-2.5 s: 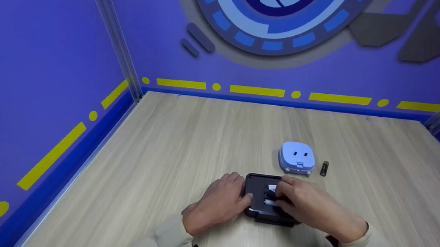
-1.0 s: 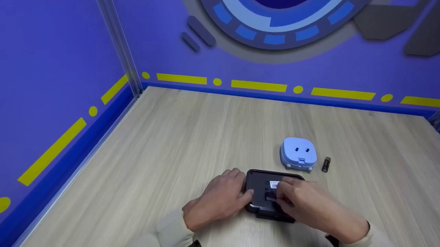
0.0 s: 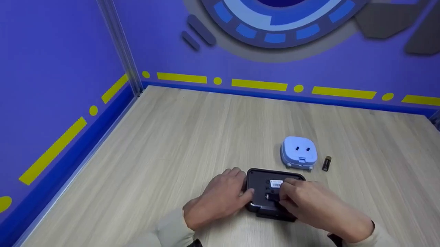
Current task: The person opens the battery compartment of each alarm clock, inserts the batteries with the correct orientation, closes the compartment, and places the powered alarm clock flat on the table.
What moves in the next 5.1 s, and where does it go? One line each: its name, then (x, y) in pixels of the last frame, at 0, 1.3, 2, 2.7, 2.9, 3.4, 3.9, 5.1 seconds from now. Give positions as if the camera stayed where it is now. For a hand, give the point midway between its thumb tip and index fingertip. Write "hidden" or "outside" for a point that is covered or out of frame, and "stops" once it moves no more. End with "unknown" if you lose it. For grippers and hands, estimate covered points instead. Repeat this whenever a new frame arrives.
right hand: (284, 204) (282, 201) (282, 203) (281, 203) (282, 201) (290, 195) (308, 191) (306, 197)

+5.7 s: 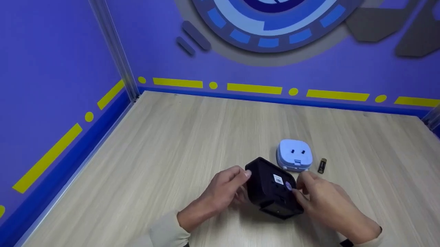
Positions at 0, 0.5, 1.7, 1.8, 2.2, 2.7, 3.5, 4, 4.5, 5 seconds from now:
black battery cover: (278, 193) hidden hidden hidden hidden hidden hidden (289, 233) stops
left hand: (251, 181) (256, 184) (263, 193) (262, 194) (261, 193) (262, 194) (257, 194) stops
right hand: (297, 192) (288, 199) (279, 190) (278, 188) (286, 187) (284, 182) (296, 178) (305, 174) (305, 173) (299, 173)

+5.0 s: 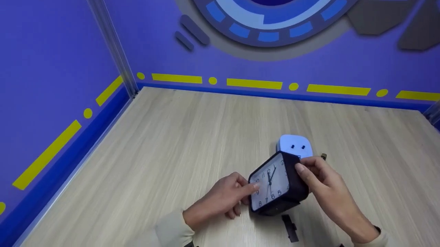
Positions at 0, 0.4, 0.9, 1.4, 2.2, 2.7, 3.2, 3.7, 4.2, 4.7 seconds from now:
black rectangular alarm clock: (277, 184) (275, 185) (268, 185) (261, 180) (260, 177) (260, 178) (260, 177) (265, 182) (264, 187) (263, 190)
black battery cover: (290, 228) (290, 228) (290, 228) (290, 228) (289, 227) (285, 225) (286, 224) (288, 193) (284, 187) (281, 187)
left hand: (255, 189) (261, 186) (260, 181) (254, 172) (244, 176) (244, 175) (244, 174) (245, 179) (237, 181) (236, 183)
right hand: (299, 168) (292, 169) (280, 178) (272, 189) (287, 228) (289, 230) (289, 227) (286, 197) (287, 190) (286, 190)

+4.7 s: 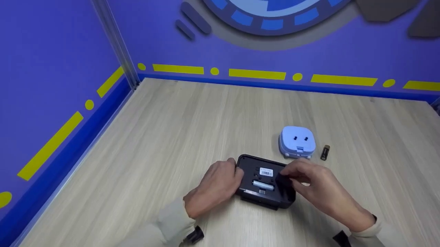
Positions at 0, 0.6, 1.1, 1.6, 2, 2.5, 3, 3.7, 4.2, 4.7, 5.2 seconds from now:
black rectangular alarm clock: (265, 181) (268, 181) (270, 179) (270, 179) (270, 179) (270, 179) (270, 179) (272, 178) (273, 174) (271, 171) (275, 169)
black battery cover: (283, 178) (274, 178) (269, 182) (266, 183) (265, 182) (268, 183) (268, 183) (272, 183) (275, 180) hidden hidden
left hand: (238, 174) (240, 175) (243, 178) (244, 178) (244, 178) (243, 178) (243, 178) (242, 179) (253, 171) (255, 167) (267, 165)
right hand: (288, 181) (286, 185) (278, 190) (276, 189) (273, 188) (276, 186) (277, 186) (301, 177) (300, 180) (291, 175) (287, 169)

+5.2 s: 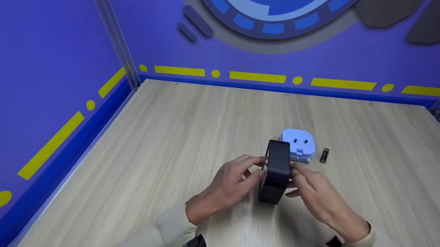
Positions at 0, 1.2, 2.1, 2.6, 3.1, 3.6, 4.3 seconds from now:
black rectangular alarm clock: (276, 172) (273, 177) (241, 164) (227, 144) (222, 133) stops
left hand: (268, 167) (255, 185) (224, 167) (211, 147) (208, 136) (214, 125) (249, 153)
right hand: (287, 171) (299, 170) (271, 172) (254, 146) (248, 137) (263, 138) (304, 141)

